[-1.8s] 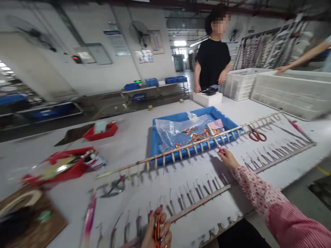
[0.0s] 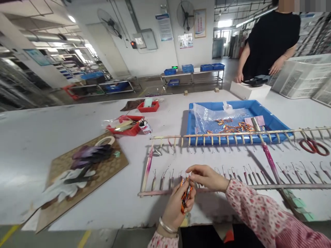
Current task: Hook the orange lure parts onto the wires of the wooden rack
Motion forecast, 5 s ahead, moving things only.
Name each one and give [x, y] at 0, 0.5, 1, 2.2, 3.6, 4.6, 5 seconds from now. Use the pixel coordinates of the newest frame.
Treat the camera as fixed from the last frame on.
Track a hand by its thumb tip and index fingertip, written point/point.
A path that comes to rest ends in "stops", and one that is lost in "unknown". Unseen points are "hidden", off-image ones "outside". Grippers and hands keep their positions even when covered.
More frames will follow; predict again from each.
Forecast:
bunch of orange lure parts: [186, 196] [162, 184] [151, 167] [150, 160] [151, 167] [152, 172] [157, 165]
left hand: [188, 180]/[193, 184] [169, 180]/[169, 182] [156, 163]/[157, 166] [152, 161]/[155, 160] [153, 168]/[156, 167] [160, 172]/[160, 170] [162, 163]/[162, 164]
right hand: [191, 177]/[188, 177] [168, 175]/[171, 179] [158, 148]/[156, 144] [152, 182]/[148, 181] [154, 181]/[155, 182] [163, 164]/[163, 167] [168, 147]/[165, 147]

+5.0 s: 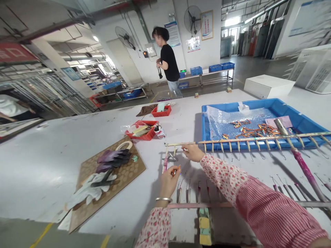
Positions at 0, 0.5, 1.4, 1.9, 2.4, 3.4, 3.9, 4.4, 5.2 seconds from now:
bunch of orange lure parts: [175, 172] [175, 167] [178, 165] [176, 167] [174, 172] [176, 186] [178, 189] [177, 175] [186, 167]
orange lure part: hidden hidden [182, 163] [179, 167] [178, 175] hidden hidden hidden hidden
left hand: [179, 169]/[180, 170] [179, 166]/[180, 164] [181, 165]/[183, 165] [178, 168]/[180, 168] [178, 174]/[179, 175] [170, 174]/[172, 177] [169, 177]/[174, 180] [184, 170]/[185, 172] [189, 166]/[190, 165]
right hand: [185, 152]/[181, 152] [182, 153]/[177, 153] [182, 153]/[178, 151] [180, 193]/[174, 192] [180, 188]/[181, 189] [178, 188]/[181, 189] [184, 187]/[183, 188] [192, 158]/[191, 159] [189, 152]/[186, 152]

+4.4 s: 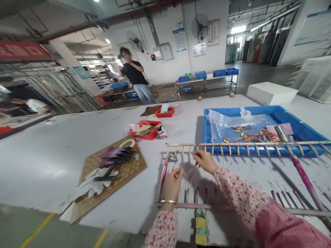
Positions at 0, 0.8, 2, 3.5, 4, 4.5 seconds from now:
bunch of orange lure parts: [177, 174] [186, 168] [184, 175] [186, 169] [192, 164] [192, 168]
orange lure part: hidden hidden hidden [192, 169] [196, 163] [196, 166]
left hand: [184, 170]/[185, 172] [189, 166]/[190, 166] [188, 175]/[190, 175] [194, 167]/[192, 168] [197, 164]/[196, 164] [196, 167]/[197, 168]
right hand: [193, 159]/[191, 159] [189, 153]/[186, 153] [187, 189]/[188, 190] [200, 155]/[198, 154] [197, 154]/[194, 153] [203, 158]/[200, 156]

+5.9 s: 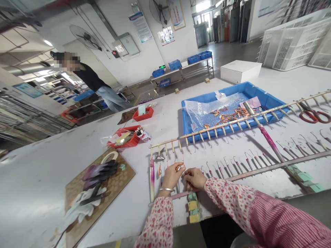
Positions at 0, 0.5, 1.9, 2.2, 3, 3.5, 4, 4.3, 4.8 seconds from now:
bunch of orange lure parts: [179, 167] [180, 171] [184, 160] [184, 160] [184, 165] stops
orange lure part: hidden hidden [187, 157] [187, 157] [188, 165] [189, 167] [187, 165] [189, 167] [189, 167]
left hand: [184, 168]/[184, 165] [188, 171]/[187, 166] [187, 157]/[187, 157] [187, 159]/[188, 160] [189, 164]/[189, 168] stops
right hand: [186, 179]/[183, 180] [185, 167]/[186, 169] [186, 145]/[182, 145] [191, 153]/[189, 153] [195, 179]/[191, 177] [197, 179]/[193, 177] [195, 179]/[194, 178] [196, 178]/[193, 176] [196, 178]/[193, 175]

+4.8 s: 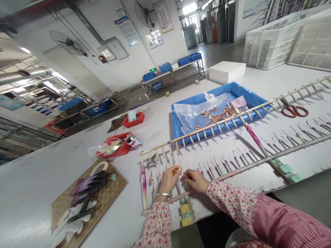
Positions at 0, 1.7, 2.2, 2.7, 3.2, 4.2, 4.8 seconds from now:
bunch of orange lure parts: [175, 171] hidden hidden [178, 167] [181, 161] [184, 160] [181, 163]
orange lure part: hidden hidden hidden [184, 164] [185, 159] [187, 157] [185, 162]

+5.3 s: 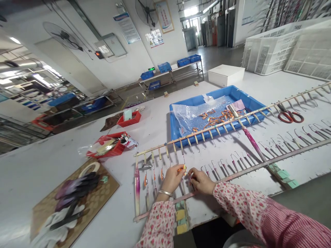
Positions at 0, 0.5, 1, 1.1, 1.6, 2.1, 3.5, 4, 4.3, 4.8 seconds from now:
bunch of orange lure parts: [180, 170] [179, 168] [184, 172] [183, 172] [183, 162] [186, 158] [188, 163] stops
left hand: [185, 169]/[187, 171] [185, 167]/[184, 162] [194, 177]/[190, 164] [192, 171]/[190, 164] [189, 158]/[188, 160] [191, 155]/[191, 156] [194, 162]/[195, 167] [194, 161]/[195, 161] [195, 168]/[196, 158] [194, 158]/[194, 158]
right hand: [193, 181]/[189, 177] [193, 181]/[188, 177] [188, 172]/[190, 173] [190, 170]/[192, 170] [191, 144]/[189, 144] [189, 144]/[188, 141] [195, 179]/[198, 176] [197, 175]/[197, 175] [197, 164]/[196, 166] [199, 163]/[199, 163]

